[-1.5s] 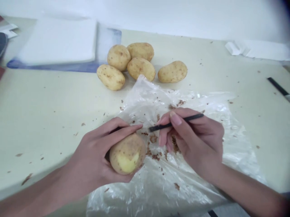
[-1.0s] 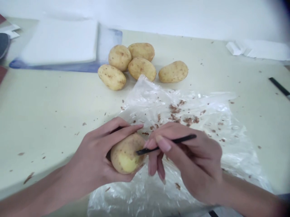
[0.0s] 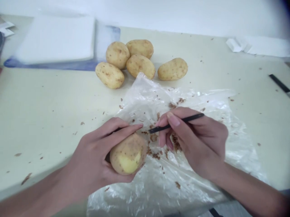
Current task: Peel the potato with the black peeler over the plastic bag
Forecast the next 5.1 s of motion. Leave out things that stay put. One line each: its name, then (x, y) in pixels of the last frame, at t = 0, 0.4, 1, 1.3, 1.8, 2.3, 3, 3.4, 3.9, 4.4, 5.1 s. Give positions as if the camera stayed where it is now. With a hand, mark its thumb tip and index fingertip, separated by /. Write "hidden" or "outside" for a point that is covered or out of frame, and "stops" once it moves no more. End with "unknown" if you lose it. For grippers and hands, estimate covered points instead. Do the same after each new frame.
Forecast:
thin black peeler: (176, 123) (179, 127) (166, 158) (174, 151) (171, 157) (173, 130) (167, 147) (169, 144) (173, 125) (176, 145) (174, 136)
left hand: (135, 162)/(141, 129) (137, 164)/(142, 130) (137, 165)/(141, 131) (137, 166)/(141, 131) (138, 166)/(141, 131) (137, 164)/(141, 132) (138, 164)/(142, 132) (136, 163)/(142, 131) (135, 167)/(140, 134) stops
right hand: (156, 130)/(147, 126) (168, 127)/(154, 132) (153, 152)/(149, 162) (161, 141)/(152, 152) (157, 148)/(154, 159) (164, 136)/(155, 139) (159, 144)/(153, 152) (160, 138)/(152, 146) (165, 129)/(156, 134) (163, 139)/(156, 146) (164, 136)/(155, 141)

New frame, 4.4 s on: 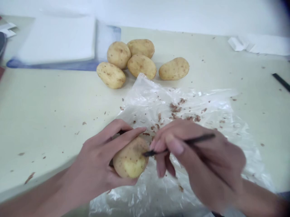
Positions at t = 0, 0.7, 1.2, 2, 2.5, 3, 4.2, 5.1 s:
thin black peeler: (179, 145) (177, 136) (169, 156) (173, 132) (177, 129) (168, 137) (175, 130) (182, 133)
left hand: (139, 166)/(144, 133) (138, 165)/(143, 133) (140, 165)/(144, 131) (138, 162)/(144, 131) (139, 164)/(142, 132) (139, 163)/(141, 131) (136, 162)/(142, 131) (138, 161)/(137, 133)
right hand: (165, 138)/(158, 145) (166, 135)/(157, 141) (157, 147)/(149, 154) (162, 131)/(154, 138) (170, 123)/(159, 137) (163, 132)/(153, 140) (166, 134)/(158, 138) (176, 129)/(163, 140)

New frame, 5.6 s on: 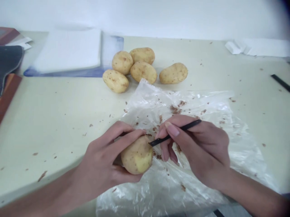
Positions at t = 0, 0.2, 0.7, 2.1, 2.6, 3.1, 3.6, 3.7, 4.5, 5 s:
thin black peeler: (175, 133) (171, 144) (175, 132) (172, 141) (173, 128) (180, 124) (170, 139) (172, 128) (176, 121) (181, 120)
left hand: (141, 160)/(142, 134) (142, 160)/(141, 137) (139, 162)/(142, 135) (141, 165)/(142, 137) (141, 163)/(143, 135) (138, 164)/(142, 134) (140, 162)/(142, 136) (138, 163)/(143, 136) (138, 166)/(143, 135) (139, 163)/(142, 135)
right hand: (168, 134)/(158, 140) (166, 141)/(157, 148) (166, 132)/(157, 139) (167, 134)/(158, 142) (169, 127)/(160, 135) (174, 120)/(164, 132) (164, 131)/(155, 141) (165, 127)/(156, 135) (171, 118)/(163, 127) (176, 115)/(165, 129)

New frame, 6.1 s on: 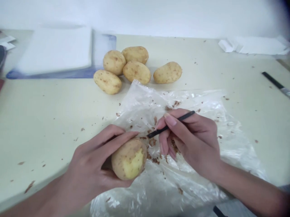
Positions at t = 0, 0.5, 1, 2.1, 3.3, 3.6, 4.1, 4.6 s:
partly peeled potato: (129, 159) (130, 159) (129, 159) (129, 160) (131, 159) (134, 160) stops
thin black peeler: (171, 124) (163, 140) (167, 125) (170, 130) (173, 161) (173, 148) (164, 140) (171, 125)
left hand: (135, 169)/(136, 137) (135, 167)/(136, 137) (135, 168)/(136, 137) (138, 169)/(136, 135) (139, 168)/(138, 137) (141, 163)/(139, 137) stops
right hand: (165, 121)/(158, 134) (159, 130)/(148, 142) (161, 123)/(154, 135) (164, 126)/(155, 138) (157, 152)/(153, 160) (161, 140)/(150, 149) (159, 131)/(152, 147) (162, 121)/(157, 137)

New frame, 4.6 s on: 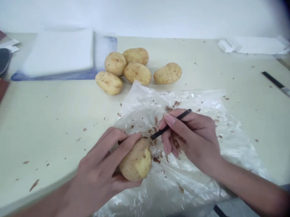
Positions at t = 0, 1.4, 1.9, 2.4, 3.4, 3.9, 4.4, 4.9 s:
thin black peeler: (171, 124) (170, 125) (171, 138) (169, 127) (165, 137) (173, 123) (166, 141) (171, 124)
left hand: (141, 162)/(140, 141) (140, 167)/(138, 142) (141, 166)/(138, 141) (137, 163)/(135, 138) (142, 164)/(129, 138) (138, 162)/(134, 140) (138, 161)/(135, 141) (140, 164)/(136, 144)
right hand: (163, 121)/(158, 136) (163, 124)/(158, 137) (163, 126)/(155, 141) (165, 125)/(157, 137) (161, 132)/(151, 141) (168, 122)/(159, 134) (161, 131)/(151, 144) (166, 122)/(158, 136)

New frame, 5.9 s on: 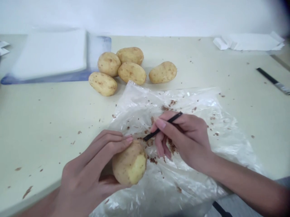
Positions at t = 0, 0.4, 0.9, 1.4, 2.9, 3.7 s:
thin black peeler: (163, 126) (165, 122) (161, 141) (162, 124) (158, 130) (166, 130)
left hand: (134, 170)/(128, 146) (134, 172)/(126, 150) (136, 170)/(126, 148) (132, 166)/(125, 146) (131, 165)/(125, 142) (134, 165)/(125, 143)
right hand: (157, 124)/(151, 138) (160, 120)/(154, 133) (155, 128)/(148, 144) (156, 119)/(153, 133) (153, 123)/(149, 139) (162, 124)/(153, 140)

